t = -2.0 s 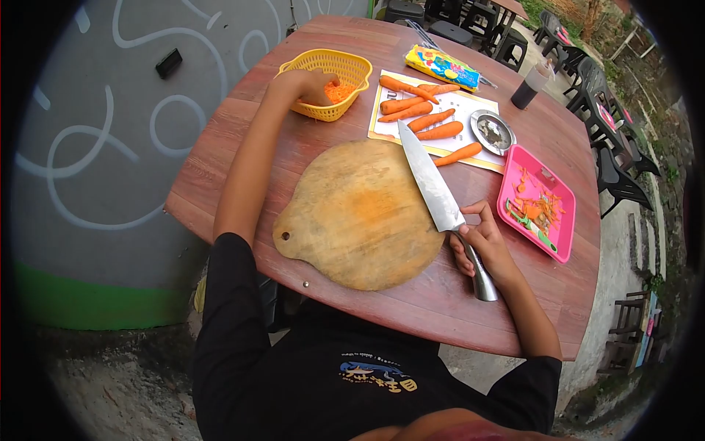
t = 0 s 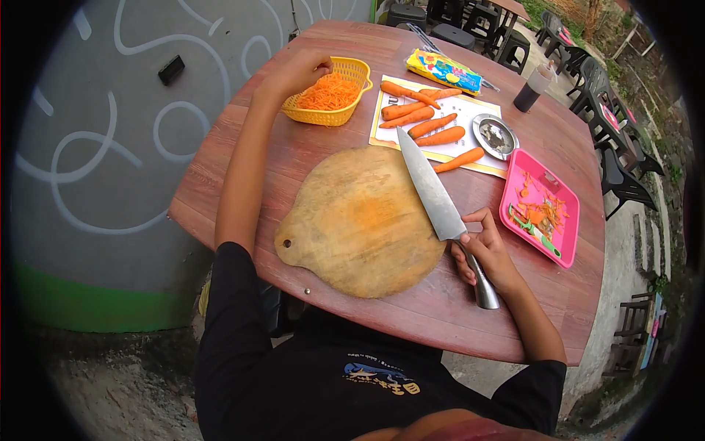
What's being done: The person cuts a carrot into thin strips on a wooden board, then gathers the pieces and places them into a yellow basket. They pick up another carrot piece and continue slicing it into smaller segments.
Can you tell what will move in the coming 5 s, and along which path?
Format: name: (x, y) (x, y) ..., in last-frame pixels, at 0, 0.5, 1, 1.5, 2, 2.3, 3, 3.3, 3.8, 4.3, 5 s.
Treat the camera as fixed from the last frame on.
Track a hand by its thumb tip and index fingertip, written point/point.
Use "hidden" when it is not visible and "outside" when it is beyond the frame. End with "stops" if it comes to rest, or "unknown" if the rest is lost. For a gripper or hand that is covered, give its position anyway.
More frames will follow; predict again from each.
bunch of shredded carrot: (327, 92) (331, 90) (337, 95) (336, 89) (327, 93) (337, 93) (329, 90) (328, 93) (344, 93) (330, 92) (328, 97)
left hand: (328, 74)/(326, 70) (333, 75)/(333, 69) (331, 108)/(336, 87) (330, 73)/(339, 60) (327, 56)/(328, 44) (334, 96)/(339, 78) (322, 63)/(337, 55) (322, 65)/(334, 57) (329, 104)/(342, 90) (322, 82)/(333, 69) (322, 74)/(326, 64)

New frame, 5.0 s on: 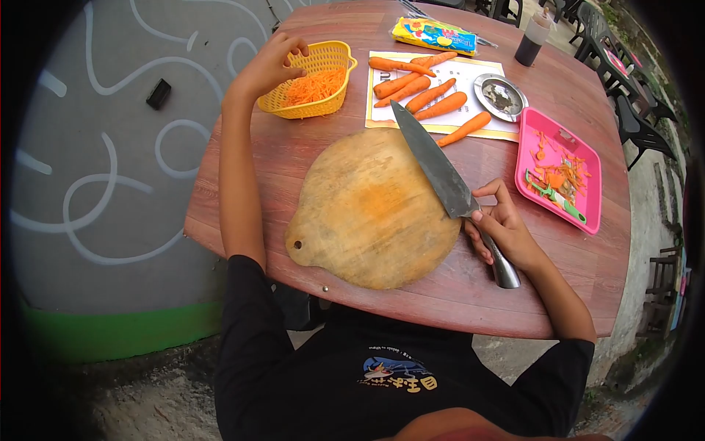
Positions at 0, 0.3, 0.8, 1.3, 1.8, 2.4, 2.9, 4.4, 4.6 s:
large steel chef's knife: (453, 194) (458, 188) (456, 192) (463, 195) (468, 202) (468, 202) (465, 197) (415, 205) (403, 208)
carrot: (435, 60) (435, 60) (435, 60) (435, 60) (445, 57) outside (366, 123) (358, 203) (355, 204)
left hand: (301, 65)/(303, 54) (306, 77)/(314, 66) (385, 80)/(389, 73) (417, 90)/(433, 77) (440, 68)/(440, 52) outside/(420, 15) (374, 128)/(356, 137) (347, 220)/(338, 202) (345, 220)/(335, 203)
right hand: (472, 213)/(474, 199) (476, 206)/(478, 193) (475, 207)/(471, 197) (480, 211)/(472, 200) (482, 216)/(475, 203) (482, 216)/(474, 204) (479, 210)/(473, 199) (433, 263)/(435, 236) (424, 268)/(426, 239)

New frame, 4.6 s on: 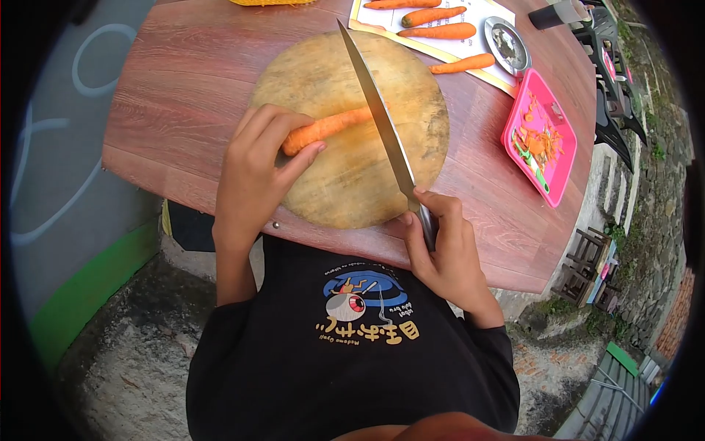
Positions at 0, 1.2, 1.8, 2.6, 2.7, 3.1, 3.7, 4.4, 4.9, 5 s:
large steel chef's knife: (393, 143) (366, 132) (451, 152) (500, 186) (507, 181) (503, 181) (415, 173) (392, 174) (407, 143) (413, 145)
carrot: (328, 128) (322, 134) (337, 128) (488, 413) (488, 413) (370, 146) (350, 142) (337, 144) stops
left hand: (314, 148)/(303, 125) (316, 153)/(308, 134) (351, 144)/(344, 103) unknown
right hand: (408, 219)/(418, 189) (381, 209)/(385, 181) (437, 203)/(461, 183) (491, 212)/(500, 199) (495, 211)/(505, 199) (489, 209)/(500, 199) (428, 234)/(437, 214) (409, 244)/(413, 222) (416, 214)/(424, 196) (425, 220)/(434, 202)

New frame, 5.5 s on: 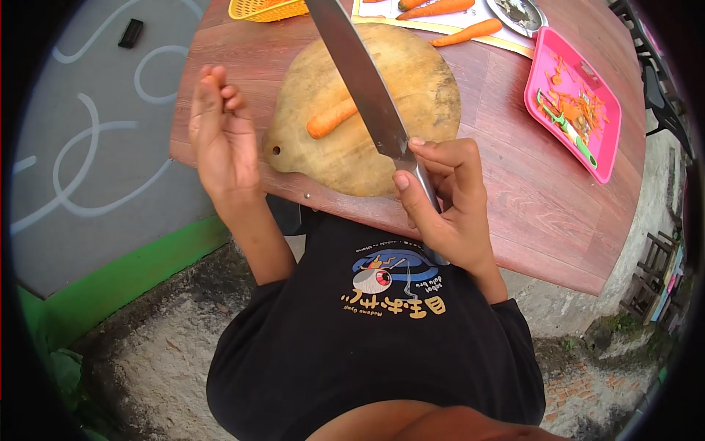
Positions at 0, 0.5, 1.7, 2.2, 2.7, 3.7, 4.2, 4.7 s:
large steel chef's knife: (383, 121) (446, 108) (352, 106) (394, 104) (456, 108) (476, 113) (480, 118) (497, 118)
carrot: (333, 117) (335, 113) (332, 128) (341, 117) (342, 132) stops
small carrot chunk: hidden hidden hidden (346, 94) (298, 61) hidden hidden hidden
left hand: (176, 110)/(187, 80) (326, 103)/(317, 71) (349, 119)/(345, 108) (341, 97)/(332, 79) (299, 63)/(296, 55) unknown
right hand: (394, 182)/(406, 150) (443, 145)/(461, 124) (373, 156)/(376, 137) (400, 157)/(413, 131) (452, 147)/(469, 129) (477, 152)/(486, 134) (478, 156)/(487, 139) (489, 149)/(503, 135)

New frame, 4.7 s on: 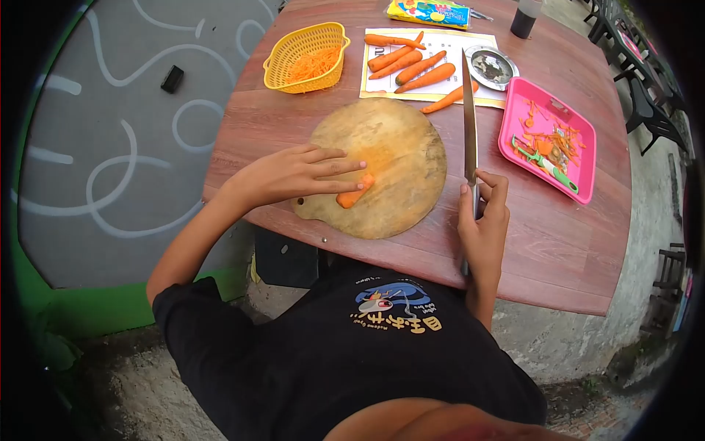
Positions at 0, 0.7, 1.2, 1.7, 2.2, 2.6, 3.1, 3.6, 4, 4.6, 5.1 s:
large steel chef's knife: (470, 163) (423, 170) (407, 169) (401, 170) (396, 164) (396, 165) (408, 150) (504, 167) (507, 162) (522, 158) (532, 169)
carrot: (355, 191) (383, 169) (384, 170) (385, 170) (395, 167) (396, 167) (385, 170) (398, 175) hidden hidden hidden
round carrot slice: hidden hidden hidden hidden hidden hidden (393, 150) (409, 156) hidden hidden hidden
left hand: (317, 188)/(358, 182) (389, 178)/(386, 159) (390, 177)/(382, 163) (389, 176)/(386, 163) (384, 174)/(383, 160) (382, 173)/(379, 158) (384, 173)/(378, 156) (409, 175)/(410, 147) (413, 185)/(424, 169) (417, 190)/(420, 180) (404, 151)/(411, 144)
right hand: (466, 189)/(477, 176) (427, 202)/(434, 185) (417, 215)/(422, 196) (412, 219)/(413, 201) (402, 203)/(403, 189) (397, 186)/(401, 174) (406, 178)/(415, 161) (490, 197)/(505, 184) (494, 197)/(510, 184) (506, 190)/(526, 179) (518, 189)/(535, 181)

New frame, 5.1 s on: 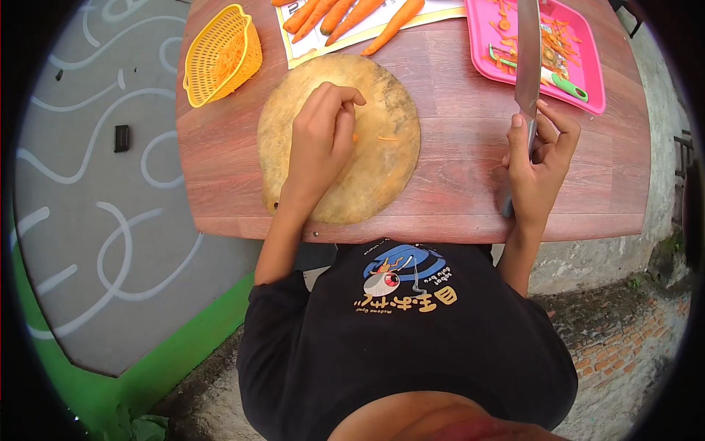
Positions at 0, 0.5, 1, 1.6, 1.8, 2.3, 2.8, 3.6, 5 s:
large steel chef's knife: (527, 88) (529, 94) (527, 94) (526, 98) (526, 97) (518, 97) (513, 82) (565, 104) (506, 91)
carrot: hidden (345, 154) (330, 138) (303, 126) (302, 131) (306, 131) (306, 131) (306, 131) (331, 111)
left hand: (354, 117)/(358, 105) (339, 168)/(316, 148) (310, 136)/(295, 126) (315, 127)/(299, 116) (319, 134)/(304, 122) (386, 149)/(377, 140) (159, 306)/(151, 313) unknown
right hand: (515, 119)/(535, 104) (518, 119)/(538, 103) (517, 123)/(536, 107) (516, 125)/(534, 109) (516, 124)/(534, 107) (509, 126)/(527, 109) (512, 121)/(526, 101) (554, 141)/(566, 120) (498, 131)/(518, 113)

